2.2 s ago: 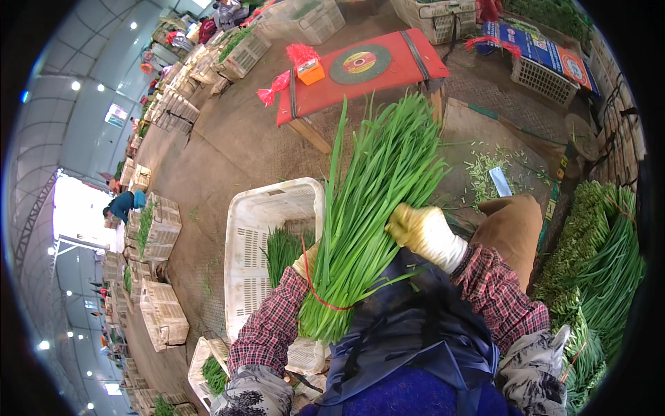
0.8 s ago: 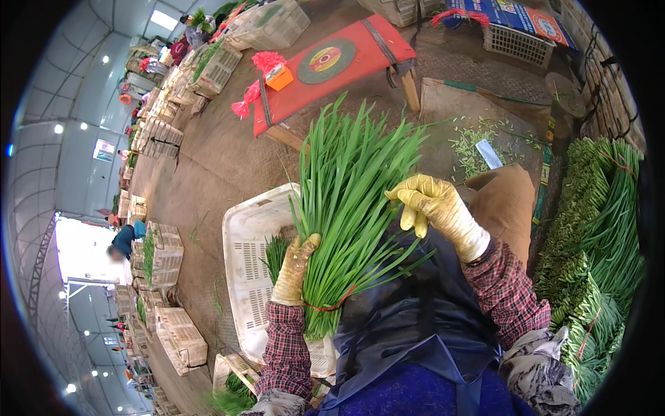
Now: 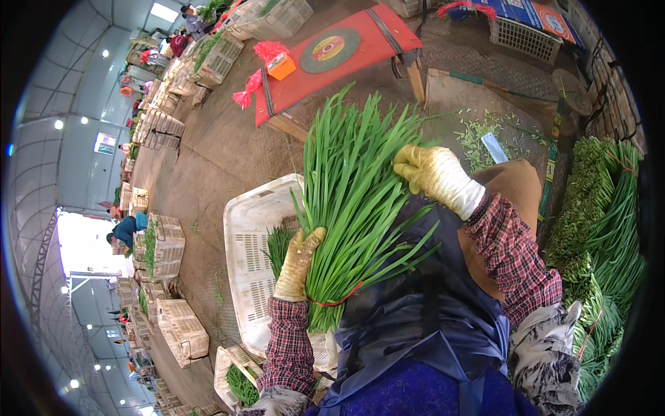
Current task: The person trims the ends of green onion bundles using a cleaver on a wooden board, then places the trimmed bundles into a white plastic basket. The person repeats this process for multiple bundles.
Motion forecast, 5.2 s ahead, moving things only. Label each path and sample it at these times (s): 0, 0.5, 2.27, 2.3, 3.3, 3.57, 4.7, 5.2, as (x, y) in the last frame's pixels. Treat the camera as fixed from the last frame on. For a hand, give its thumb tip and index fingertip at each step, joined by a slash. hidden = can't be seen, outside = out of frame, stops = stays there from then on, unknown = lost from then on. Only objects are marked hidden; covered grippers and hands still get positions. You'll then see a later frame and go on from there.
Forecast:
green onion bundle tied with a red band: (351, 213) (355, 214) (359, 219) (359, 220) (362, 221) (367, 227) (361, 233) (358, 231)
left hand: (318, 230)/(321, 222) (321, 231)/(322, 222) (330, 238)/(323, 220) (331, 238)/(323, 220) (342, 238)/(324, 221) (355, 249)/(321, 215) (343, 264)/(319, 224) (322, 266)/(309, 242)
right hand: (400, 167)/(398, 160) (403, 158)/(400, 162) (380, 253)/(374, 229) (379, 252)/(374, 228) (374, 219)/(378, 221) (463, 154)/(453, 159) (419, 198)/(410, 191) (405, 193)/(396, 192)

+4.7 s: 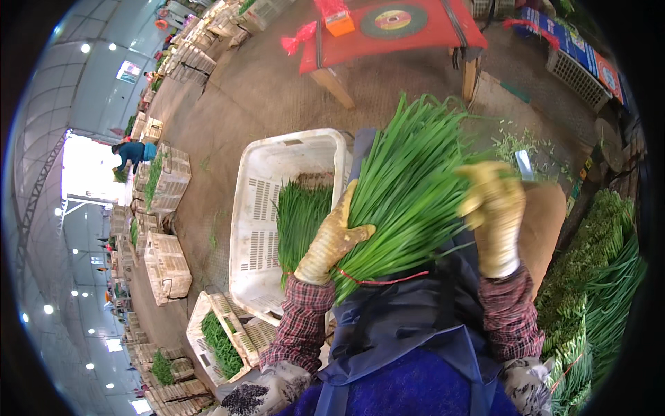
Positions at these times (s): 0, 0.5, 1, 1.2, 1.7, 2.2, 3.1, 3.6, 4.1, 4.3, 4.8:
green onion bundle tied with a red band: (400, 203) (394, 200) (375, 198) (375, 199) (370, 201) (374, 199) (372, 200) (374, 198) (373, 198) (370, 201) (402, 245)
left hand: (374, 230)/(358, 182) (349, 227)/(340, 199) (330, 220)/(327, 208) (334, 216)/(330, 203) (338, 213)/(333, 200) (340, 212)/(335, 200) (338, 211)/(333, 197) (339, 210)/(334, 198) (333, 218)/(330, 205) (330, 219)/(327, 206) (371, 307)/(386, 262)
right hand: (477, 183)/(468, 174) (451, 177)/(438, 174) (471, 196)/(466, 190) (504, 160)/(511, 142) (392, 203)/(388, 199) (370, 212)/(376, 201) (367, 221)/(378, 220) (370, 219)/(379, 223) (498, 142)/(482, 154) (521, 131)/(508, 127) (552, 143)/(540, 132)

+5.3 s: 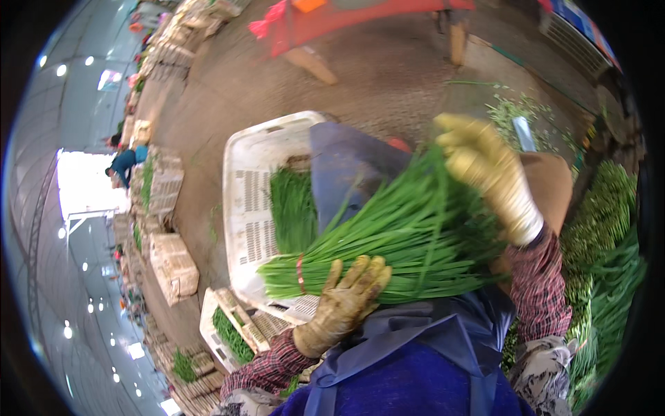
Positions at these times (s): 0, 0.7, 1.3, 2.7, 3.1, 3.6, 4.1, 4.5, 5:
green onion bundle tied with a red band: (387, 244) (380, 266) (360, 208) (366, 229) (375, 230) (387, 205) (330, 153) (268, 176) (230, 181)
left hand: (373, 305)/(389, 268) (295, 285)/(315, 259) (283, 165)/(319, 136) (334, 175)/(361, 134) (336, 187)/(366, 139) (342, 194)/(357, 174) (245, 141)/(259, 123) (189, 176)/(203, 149) (197, 155)/(207, 136)
right hand: (459, 163)/(450, 125) (409, 288)/(409, 219) (489, 174)/(482, 151) (367, 131)/(375, 136) (449, 1)/(418, 7) (488, 110)/(489, 81) (493, 124)/(485, 120) (499, 76)/(494, 88) (281, 201)/(255, 191)

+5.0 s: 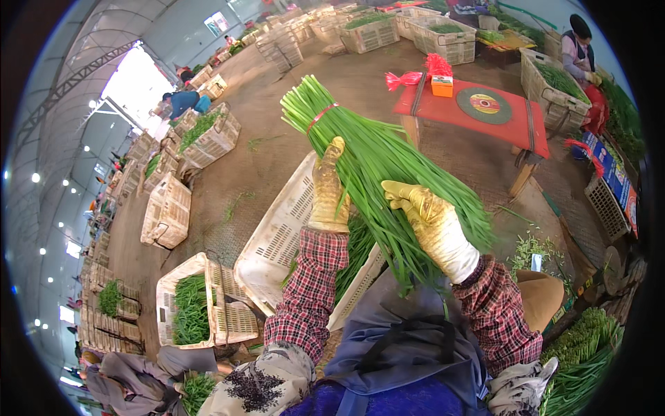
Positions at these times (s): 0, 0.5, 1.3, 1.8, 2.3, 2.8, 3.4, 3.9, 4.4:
green onion bundle tied with a red band: (382, 175) (390, 174) (383, 180) (260, 219) (351, 257) (344, 232) (410, 233) hidden hidden
left hand: (337, 140)/(343, 134) (353, 145)/(359, 139) (340, 150)/(347, 140) (259, 202)/(247, 184) (361, 239)/(346, 223) (347, 197)/(345, 196) (511, 278)/(517, 266) (498, 290)/(509, 282) (507, 267)/(510, 260)
right hand: (400, 211)/(389, 193) (400, 220)/(394, 196) (410, 204)/(406, 198) (544, 264)/(551, 237) (518, 271)/(519, 260) (528, 196)/(498, 191) (553, 271)/(526, 230) (522, 267)/(531, 261) unknown

